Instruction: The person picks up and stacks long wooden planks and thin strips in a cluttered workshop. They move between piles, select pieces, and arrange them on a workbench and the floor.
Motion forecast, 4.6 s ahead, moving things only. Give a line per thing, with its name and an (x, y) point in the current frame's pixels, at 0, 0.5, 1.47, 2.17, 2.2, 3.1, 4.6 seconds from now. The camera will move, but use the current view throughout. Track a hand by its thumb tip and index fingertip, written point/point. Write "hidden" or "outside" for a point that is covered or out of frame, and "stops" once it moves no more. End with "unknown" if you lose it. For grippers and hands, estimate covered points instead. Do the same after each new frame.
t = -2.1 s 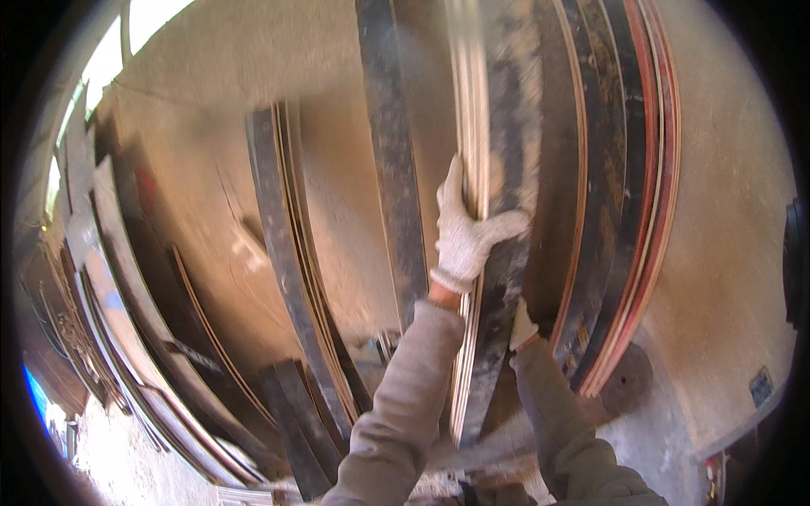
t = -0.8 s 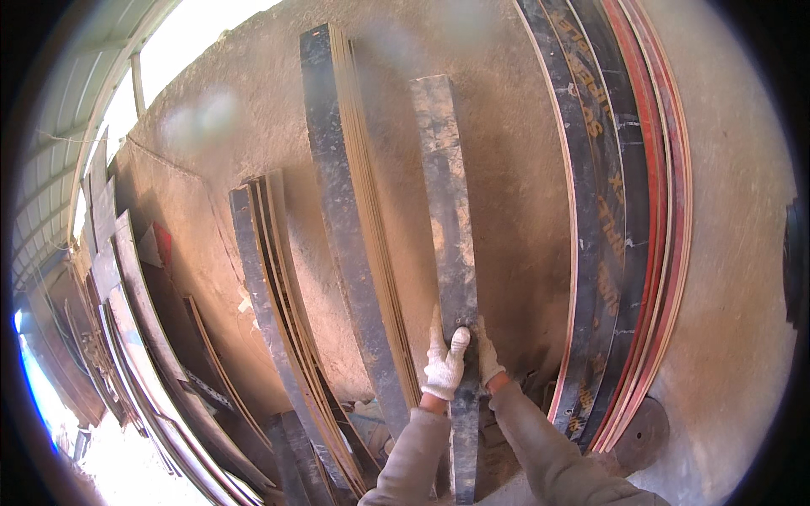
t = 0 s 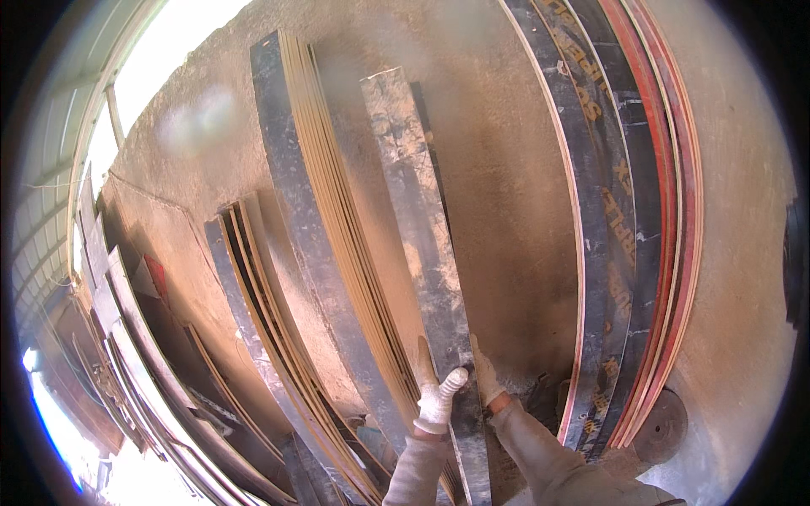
bundle of black plywood planks: (428, 253) (456, 251) (317, 502) (317, 502) (317, 502) hidden hidden
left hand: (461, 369)/(428, 344) (499, 366)/(459, 332) outside unknown
right hand: (468, 341)/(455, 346) (497, 332)/(483, 332) (549, 483)/(548, 493) outside outside outside unknown

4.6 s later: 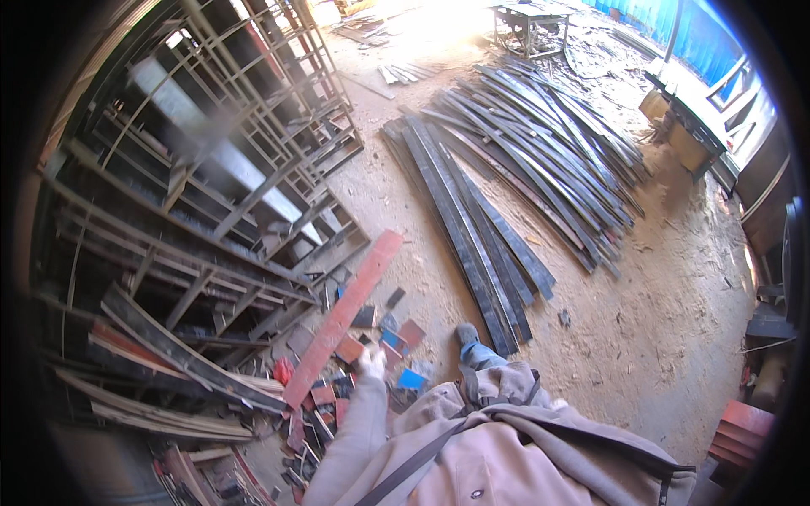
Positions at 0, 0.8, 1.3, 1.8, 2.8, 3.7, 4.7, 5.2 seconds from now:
left hand: (381, 349)/(380, 344) (370, 149)/(368, 150) (376, 105)/(375, 108) (363, 90)/(361, 94) (407, 54)/(409, 56) (392, 83)/(395, 86) (409, 148)/(425, 148) (406, 147)/(413, 153)
right hand: (545, 412)/(542, 407) (462, 226)/(462, 230) (426, 105)/(425, 110) (407, 103)/(404, 106) (389, 77)/(388, 79) (372, 100)/(370, 106) (397, 150)/(399, 151) (388, 151)/(387, 152)

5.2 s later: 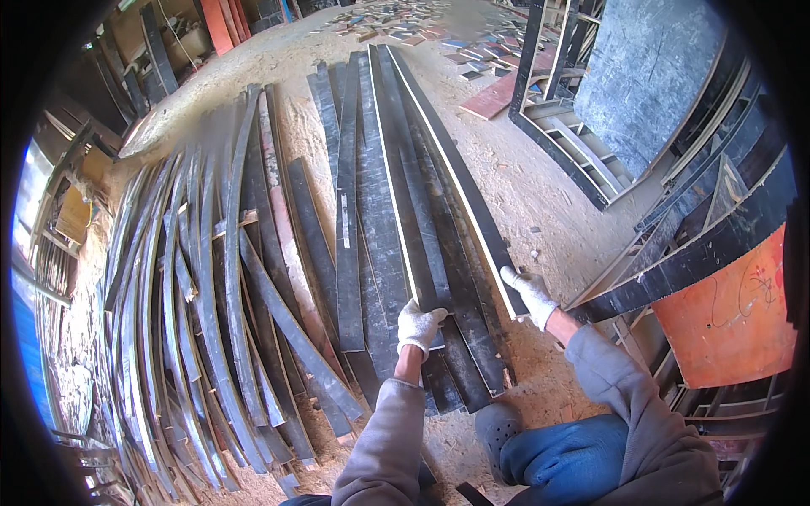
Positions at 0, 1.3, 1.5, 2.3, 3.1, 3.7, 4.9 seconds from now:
long black plank: (466, 183) (483, 193) (496, 186) stops
long black plank: (408, 190) (407, 197) (400, 199) (408, 188) (463, 215) (494, 196) (498, 212)
long black plank: hidden hidden hidden hidden (435, 201) (435, 201) (480, 206)
left hand: (445, 309)/(429, 293) (444, 305)/(418, 294) (431, 307)/(421, 297) (437, 294)/(436, 293) (518, 375)/(497, 365) (450, 326)/(393, 306) (429, 345)/(397, 339)
right hand: (502, 270)/(503, 287) (528, 278)/(542, 291) (501, 307)/(526, 286) (441, 321)/(461, 304) (466, 293)/(461, 289) (523, 261)/(525, 267) (505, 284)/(525, 291)

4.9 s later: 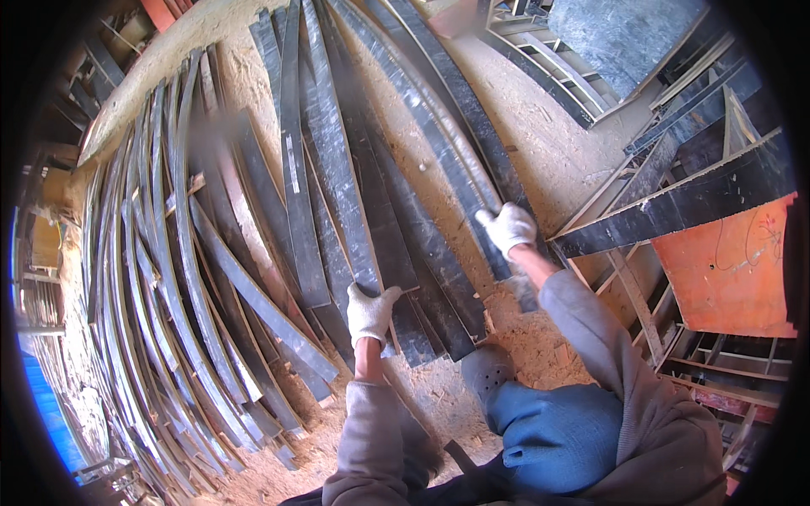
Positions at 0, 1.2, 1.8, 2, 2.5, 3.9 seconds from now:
long black plank: (433, 124) (402, 161) (402, 161) (402, 161) hidden hidden
scuffed black plank: (339, 145) (409, 116) (429, 168) stops
long dark grey plank: (395, 183) (395, 183) (395, 183) (386, 189) (412, 193) (382, 165)
white-flecked black plank: (325, 215) (325, 215) (325, 215) (325, 215) (332, 234) (344, 209)
left hand: (397, 289)/(363, 286) (423, 263)/(373, 247) (390, 312)/(348, 287) (382, 309)/(337, 289) (382, 314)/(337, 292) (349, 271)/(285, 270)
right hand: (477, 212)/(501, 218) (469, 201)/(477, 203) (449, 276)/(435, 242) (435, 280)/(450, 260) (446, 264)/(454, 259) (465, 301)/(483, 301)

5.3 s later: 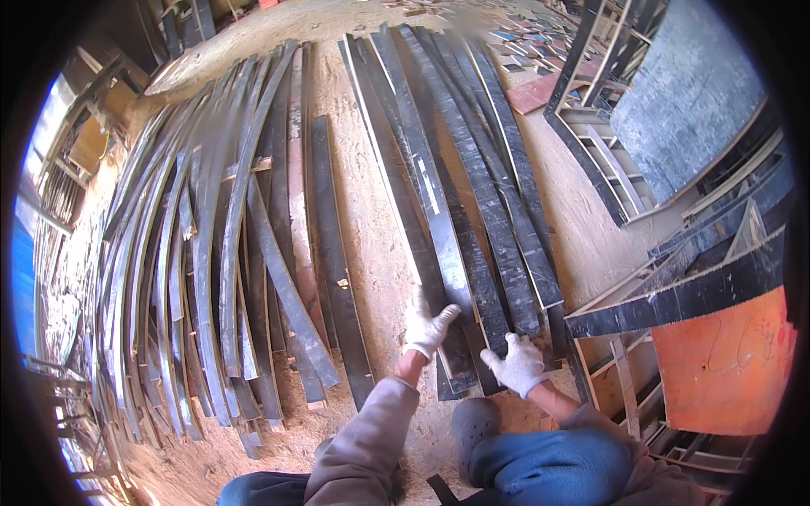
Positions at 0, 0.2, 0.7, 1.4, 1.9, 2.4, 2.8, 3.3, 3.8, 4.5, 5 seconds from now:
white-flecked black plank: (402, 209) (400, 188) (400, 188) hidden hidden hidden hidden hidden hidden hidden hidden
black strip with white mark: (427, 187) (412, 186) (371, 137) hidden hidden hidden hidden hidden hidden hidden hidden
left hand: (460, 306)/(422, 282) (470, 303)/(448, 277) (430, 343)/(431, 348) outside unknown
right hand: (484, 354)/(511, 336) (473, 365)/(498, 349) (508, 350)/(515, 354) (195, 440)/(195, 452) (111, 416)/(118, 421) unknown

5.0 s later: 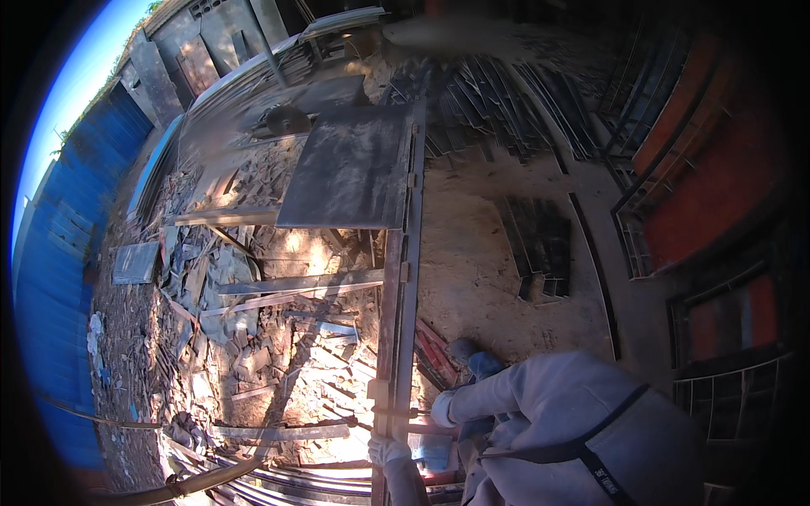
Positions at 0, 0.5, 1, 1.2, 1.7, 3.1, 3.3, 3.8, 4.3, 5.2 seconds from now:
wooden block with metal clamp: (380, 398) (375, 402) (374, 400) (377, 400) (381, 396) (394, 386) (392, 325) (348, 305) (340, 217) (390, 157)
left hand: (397, 427)/(371, 432) (393, 433)/(367, 439) (393, 431)/(367, 436) (395, 429)/(369, 434) (396, 430)/(374, 431) (367, 411)/(367, 372) (368, 368)/(361, 343) (339, 349)/(337, 351) (334, 276)/(326, 304) (400, 234)/(392, 275)
right hand: (436, 429)/(439, 420) (438, 429)/(436, 419) (431, 424)/(430, 411) (427, 426)/(424, 420) (421, 421)/(421, 421) (408, 367)/(420, 379) (417, 322)/(433, 344) (373, 238)/(389, 247) (385, 203)/(399, 207) (403, 170)/(412, 167)

